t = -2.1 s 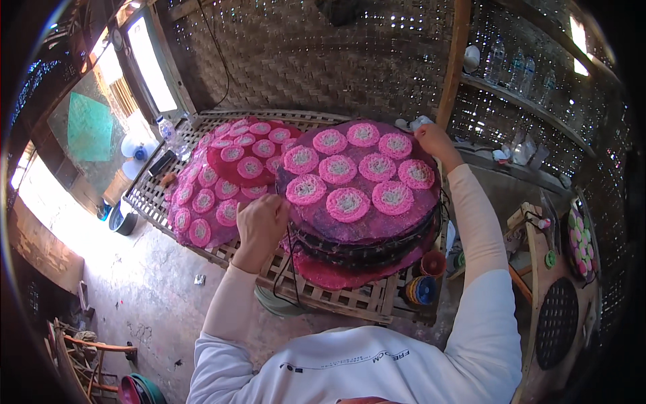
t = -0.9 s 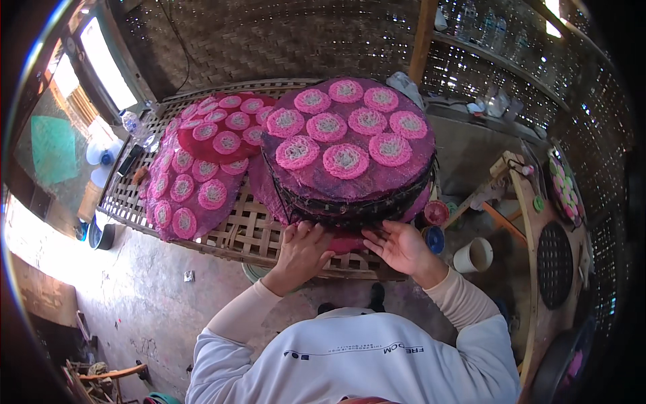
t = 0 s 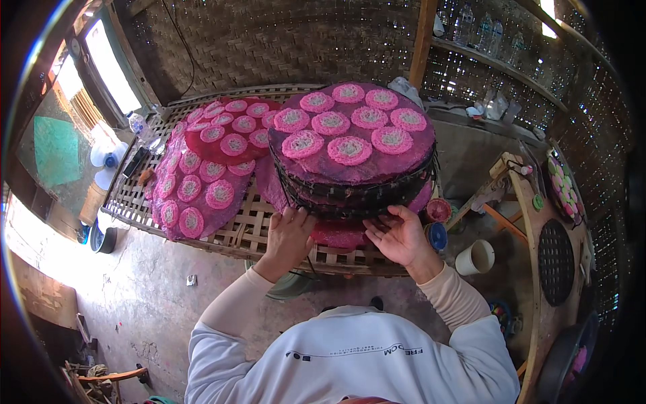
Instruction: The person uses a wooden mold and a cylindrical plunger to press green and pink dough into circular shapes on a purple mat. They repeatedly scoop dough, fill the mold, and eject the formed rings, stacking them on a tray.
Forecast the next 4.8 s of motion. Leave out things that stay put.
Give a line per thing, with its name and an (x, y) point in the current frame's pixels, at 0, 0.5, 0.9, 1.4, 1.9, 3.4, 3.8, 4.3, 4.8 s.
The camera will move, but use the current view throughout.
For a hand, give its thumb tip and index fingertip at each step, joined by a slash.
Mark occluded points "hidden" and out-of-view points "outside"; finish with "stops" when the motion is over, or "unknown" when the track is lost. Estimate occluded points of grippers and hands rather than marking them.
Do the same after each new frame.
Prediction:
stack of round black trays with pink dough rings: (351, 149) (351, 150) (354, 150) (361, 147) (360, 150) (346, 150) (351, 151) (476, 233) hidden
round purple mesh mat: hidden hidden hidden hidden hidden (327, 254) (324, 284) (416, 357) hidden
round red mesh mat: (338, 236) (338, 236) (338, 236) (338, 236) (322, 232) (278, 298) (261, 341) outside (507, 296)
left hand: (311, 239)/(313, 219) (321, 235)/(323, 222) (314, 211)/(313, 220) (311, 190)/(313, 197) (310, 183)/(309, 192) (292, 187)/(289, 189) (296, 187)/(293, 188) (161, 219)/(172, 177) (282, 319)/(233, 249)
right hand: (390, 206)/(383, 212) (390, 205)/(379, 209) (386, 209)/(378, 211) (346, 251)/(343, 217) (336, 235)/(335, 214) (318, 312)/(313, 304) (316, 367)/(314, 360) outside unknown

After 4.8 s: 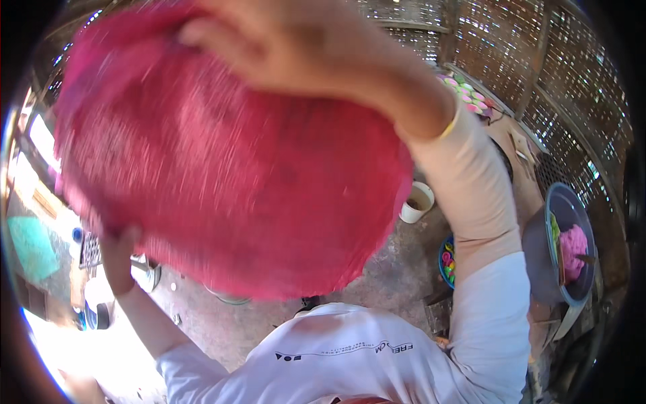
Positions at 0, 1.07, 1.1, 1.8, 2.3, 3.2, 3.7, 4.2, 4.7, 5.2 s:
round purple mesh mat: (91, 56) (209, 115) (209, 115) (222, 76) (413, 57) (473, 167) stops
round red mesh mat: (242, 172) (219, 116) (219, 116) (219, 116) (219, 116) (219, 116) (219, 116) (219, 116) (219, 116) hidden
left hand: (130, 228)/(114, 204) (164, 200)/(154, 175) (165, 196)/(154, 172) (210, 99)/(188, 80) (369, 36)/(377, 29) (439, 158)/(452, 158) (443, 137)/(443, 125) (453, 132)/(454, 118) (422, 117)/(418, 103) (400, 95)/(395, 86)
right hand: (197, 45)/(195, 36) (260, 132)/(248, 118) (257, 130)/(245, 116) (251, 50)/(248, 47) (463, 43)/(461, 37) (486, 212)/(489, 206) (479, 167)/(489, 159) (457, 156)/(468, 145) (457, 154)/(468, 143) (514, 140)/(528, 136)

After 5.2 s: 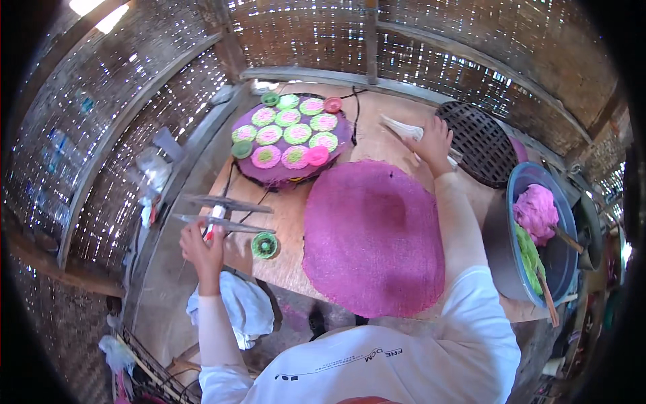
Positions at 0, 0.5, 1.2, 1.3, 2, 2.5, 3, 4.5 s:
wooden mold with brass cylinder: (445, 144) (453, 146) (487, 246) (472, 247) (366, 243) (332, 249) (322, 250) (336, 232)
wooden handle with white cylindrical plunger: (414, 134) (440, 137) (498, 252) (485, 251) (394, 232) (357, 233) (346, 243) (362, 228)
white plastic ring: (432, 160) (432, 160) (415, 182) (369, 215) (340, 257) stops
left hand: (221, 230)/(204, 222) (366, 214)/(365, 207) (398, 200)/(401, 194) (353, 234)/(356, 227) (310, 187)/(306, 155) (270, 161)/(285, 179) (273, 175)/(278, 199) (328, 221)/(339, 217)
right hand: (410, 142)/(427, 120) (443, 167)/(454, 157) (475, 293)/(476, 276) (465, 299)/(463, 278) (404, 282)/(392, 269) (380, 231)/(375, 267) (365, 244)/(379, 279) (374, 238)/(384, 266)

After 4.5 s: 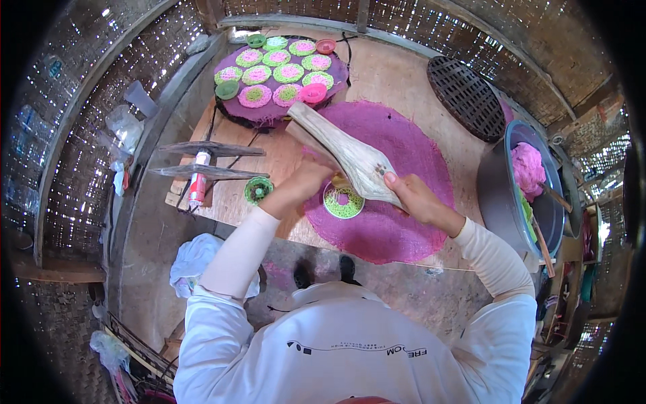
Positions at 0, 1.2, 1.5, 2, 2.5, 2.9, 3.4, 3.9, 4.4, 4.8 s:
wooden mold with brass cylinder: (340, 172) (330, 164) (365, 190) (448, 214) (569, 162) (537, 167) (506, 164) (516, 176) (496, 129) (501, 132)
wooden handle with white cylindrical plunger: (365, 168) (374, 177) (415, 191) (588, 263) (581, 149) (548, 124) (515, 124) (520, 137) (495, 101) (497, 98)
wooden-handled dough knife: (542, 245) (542, 245) (542, 245) (545, 236) (547, 226) (552, 211) (548, 211) (582, 225) (577, 226) (559, 209)
lump of green dough: (527, 215) (527, 215) (527, 215) (527, 215) (527, 215) (527, 215) (513, 209) (537, 214) (525, 209) (525, 209)
left hand: (328, 161)/(336, 158) (397, 196)/(401, 181) (380, 177)/(381, 168) (454, 246)/(461, 219) (577, 157)/(572, 130) (542, 145)/(544, 123) (510, 141)/(510, 123) (521, 163)/(520, 150) (499, 137)/(504, 117) (503, 138)/(510, 113)
right hand: (386, 174)/(392, 207) (417, 169)/(432, 143) (429, 110)/(437, 96) (615, 257)/(615, 255) (536, 219)/(536, 211) (539, 202)/(535, 203) (528, 207)/(525, 206) (568, 224)/(565, 221) (555, 232)/(558, 220) (530, 210)/(531, 202)

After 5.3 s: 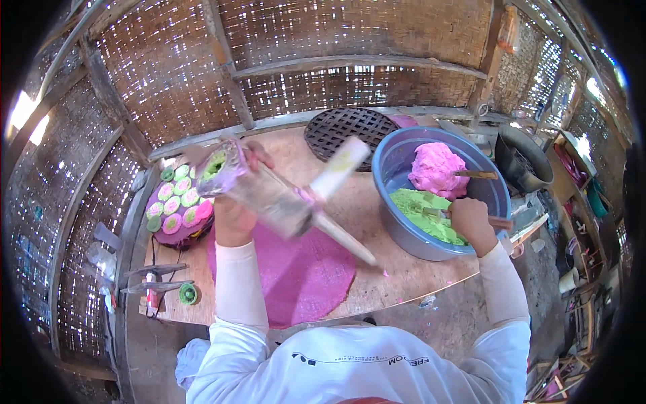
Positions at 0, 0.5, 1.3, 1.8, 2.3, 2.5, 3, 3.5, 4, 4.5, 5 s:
wooden mold with brass cylinder: (222, 170) (202, 217) (241, 293) (204, 260) (221, 272) (219, 276) (251, 276) (187, 259) (177, 276) (175, 272) (171, 270)
wooden handle with white cylindrical plunger: (313, 202) (318, 239) (231, 273) (215, 240) (229, 256) (227, 261) (258, 256) (190, 229) (167, 251) (165, 247) (162, 246)
wooden-handled dough knife: (466, 217) (460, 230) stops
left hand: (250, 180)/(247, 161) (225, 217)/(224, 202) (264, 307)/(248, 273) (129, 220)/(152, 188) (166, 235)/(171, 240) (164, 240)/(169, 245) (170, 242)/(189, 226) (211, 259)/(198, 240) (193, 277)/(181, 263) (192, 272)/(181, 262) (188, 270)/(182, 263)
right hand: (445, 216)/(450, 210) (343, 207)/(292, 221) (238, 315)/(231, 250) (251, 238)/(259, 268) (259, 254)/(282, 276) (254, 260)/(278, 279) (266, 253)/(290, 280) (254, 271)/(251, 259) (246, 295)/(239, 275) (256, 302)/(241, 261) (260, 300)/(255, 250)

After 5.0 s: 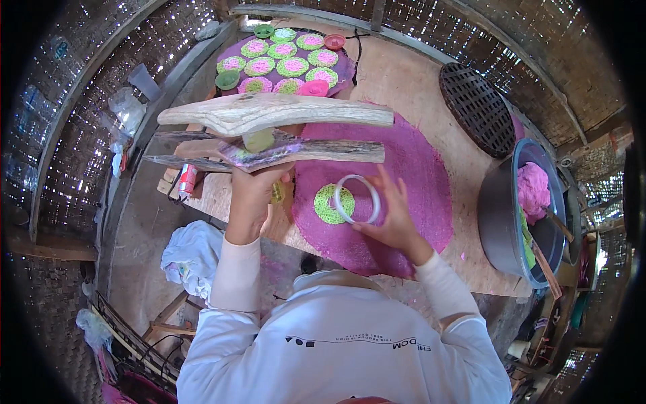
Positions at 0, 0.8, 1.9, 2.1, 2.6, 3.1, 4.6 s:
wooden mold with brass cylinder: (260, 154) (408, 208) (382, 236) (389, 232) (360, 228) (376, 207) (393, 227)
wooden handle with white cylindrical plunger: (262, 112) (452, 189) (402, 225) (409, 222) (381, 223) (410, 208) (421, 224)
white plastic ring: (357, 200) (363, 233) stops
left hand: (291, 164)/(282, 149) (408, 224)/(429, 180) (324, 145)/(333, 164) (332, 143)/(335, 165) (305, 143)/(307, 163) (395, 241)/(412, 206) (409, 242)/(408, 209)
right hand: (353, 231)/(376, 170) (473, 257)/(424, 238) (424, 231)/(417, 267) (429, 228)/(433, 259) (400, 230)/(416, 261) (445, 224)/(416, 246) (429, 280)/(416, 258)

